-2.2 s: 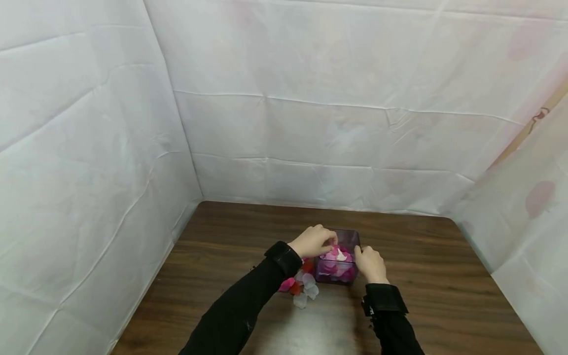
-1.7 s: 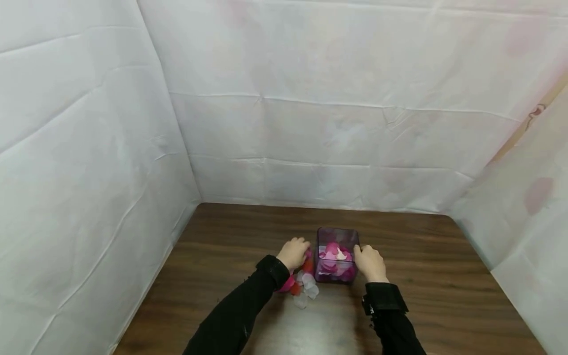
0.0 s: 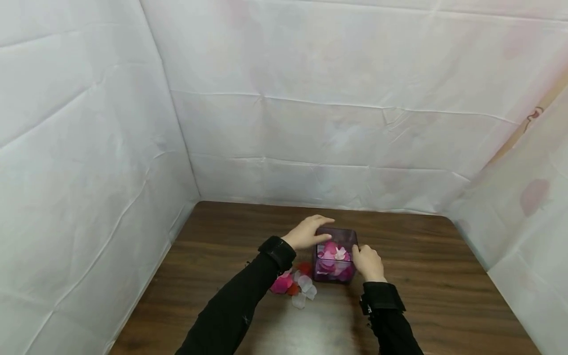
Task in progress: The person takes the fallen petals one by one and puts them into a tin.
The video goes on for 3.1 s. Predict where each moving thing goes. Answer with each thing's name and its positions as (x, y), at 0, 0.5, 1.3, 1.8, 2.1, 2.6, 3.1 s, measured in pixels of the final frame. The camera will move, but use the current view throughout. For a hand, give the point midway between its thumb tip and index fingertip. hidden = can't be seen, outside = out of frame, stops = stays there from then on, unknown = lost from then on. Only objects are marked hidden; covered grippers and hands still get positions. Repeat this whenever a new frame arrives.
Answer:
magenta petal: hidden hidden (305, 236) (332, 245) stops
left hand: (331, 231) (301, 249) (307, 244) (339, 244) (320, 237) (273, 275) (275, 273)

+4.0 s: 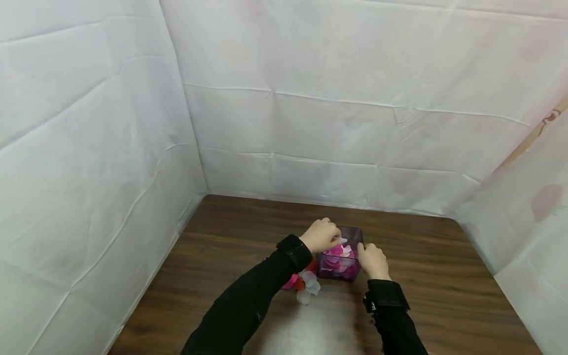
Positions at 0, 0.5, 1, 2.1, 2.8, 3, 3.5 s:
magenta petal: hidden (273, 276) (275, 271) (324, 234) (337, 248) stops

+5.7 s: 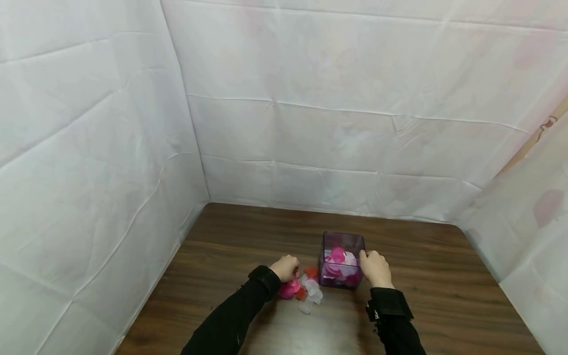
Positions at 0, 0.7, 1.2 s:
pale pink petal: (296, 272) (316, 243) (343, 247)
left hand: (293, 278) (316, 254) (344, 251)

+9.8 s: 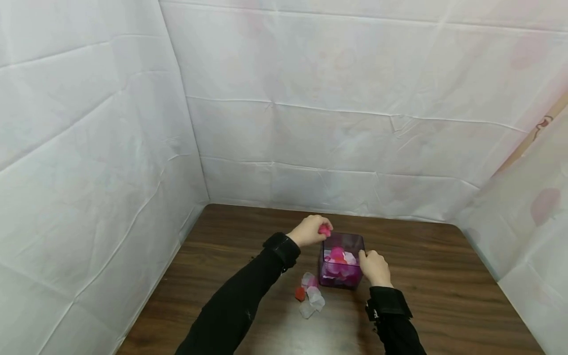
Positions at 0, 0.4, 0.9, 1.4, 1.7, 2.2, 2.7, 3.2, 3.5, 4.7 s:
bright pink petal: (325, 231) (344, 244) (337, 253) (337, 253) hidden hidden hidden hidden hidden hidden
white petal: (308, 278) (308, 278) (308, 278) (309, 277) (304, 270) (305, 246) (348, 249) (349, 257) stops
pale pink petal: hidden hidden hidden hidden (299, 274) (299, 274) (299, 274) (299, 274) (297, 272) (327, 235)
left hand: (328, 235) (348, 244) (317, 231) (307, 279) (301, 272) (304, 247) (346, 244) (316, 240) (297, 273) (325, 237)

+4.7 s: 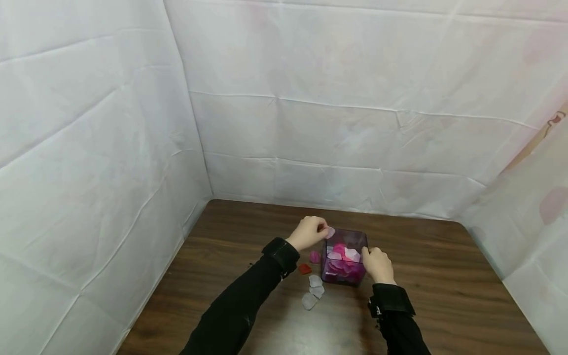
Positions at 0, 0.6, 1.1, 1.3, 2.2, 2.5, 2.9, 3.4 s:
pale pink petal: (329, 232) (351, 255) (351, 255) (351, 255) hidden hidden hidden hidden
magenta petal: (315, 257) (315, 257) (319, 263) (320, 264) (343, 242) (341, 251) (341, 251) hidden
red petal: (304, 269) (304, 269) (304, 269) (304, 269) (304, 269) (304, 269) (304, 269) (299, 290)
left hand: (327, 234) (347, 246) (319, 262) (317, 270) (347, 245) (347, 247) (322, 245) (295, 286)

